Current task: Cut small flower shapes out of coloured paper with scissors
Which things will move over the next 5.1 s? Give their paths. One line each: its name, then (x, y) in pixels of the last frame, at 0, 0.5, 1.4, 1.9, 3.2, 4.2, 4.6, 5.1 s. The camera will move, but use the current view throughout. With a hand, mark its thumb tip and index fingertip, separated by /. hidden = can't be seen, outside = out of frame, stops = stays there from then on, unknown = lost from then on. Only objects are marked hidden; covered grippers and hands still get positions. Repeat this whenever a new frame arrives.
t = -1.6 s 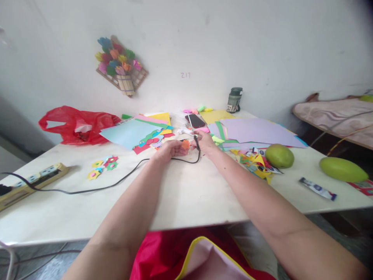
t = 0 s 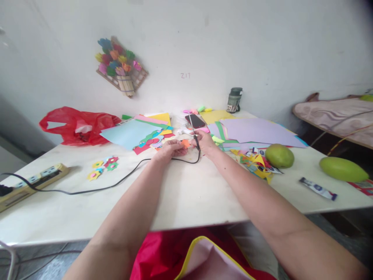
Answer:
black-handled scissors: (194, 133) (196, 133) (192, 139) (192, 144) stops
right hand: (188, 142)/(190, 134) (189, 141)/(192, 135) (189, 148)/(192, 145) (191, 152)/(193, 150) (188, 152)/(190, 149) stops

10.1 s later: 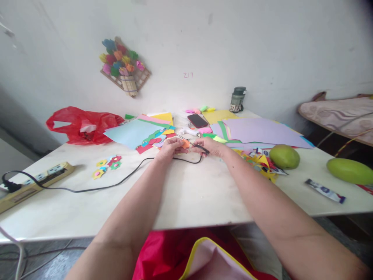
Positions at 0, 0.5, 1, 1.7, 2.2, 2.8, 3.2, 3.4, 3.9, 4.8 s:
black-handled scissors: (192, 145) (196, 136) (194, 136) (196, 136) (200, 133) (195, 136) (195, 136) (196, 136) (198, 143) (196, 144)
right hand: (190, 152)/(193, 150) (193, 148)/(195, 142) (191, 147)/(192, 140) (189, 145)/(192, 138) (195, 142)/(197, 136) (192, 147)/(193, 139) (191, 145)/(193, 138) (191, 146)/(193, 140) (193, 149)/(197, 149) (191, 152)/(195, 151)

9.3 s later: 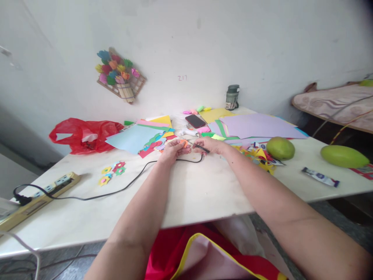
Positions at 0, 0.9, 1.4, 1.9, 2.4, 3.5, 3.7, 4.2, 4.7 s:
black-handled scissors: (194, 145) (194, 145) (194, 145) (194, 144) (194, 144) (196, 143) (197, 142) (198, 133) (196, 133)
right hand: (192, 153)/(193, 150) (192, 154)/(193, 150) (191, 152)/(193, 150) (190, 153)/(193, 150) (191, 153)/(193, 150) (193, 151)/(196, 149) (193, 149)/(197, 147) (194, 144)/(195, 137) (195, 143)/(194, 137)

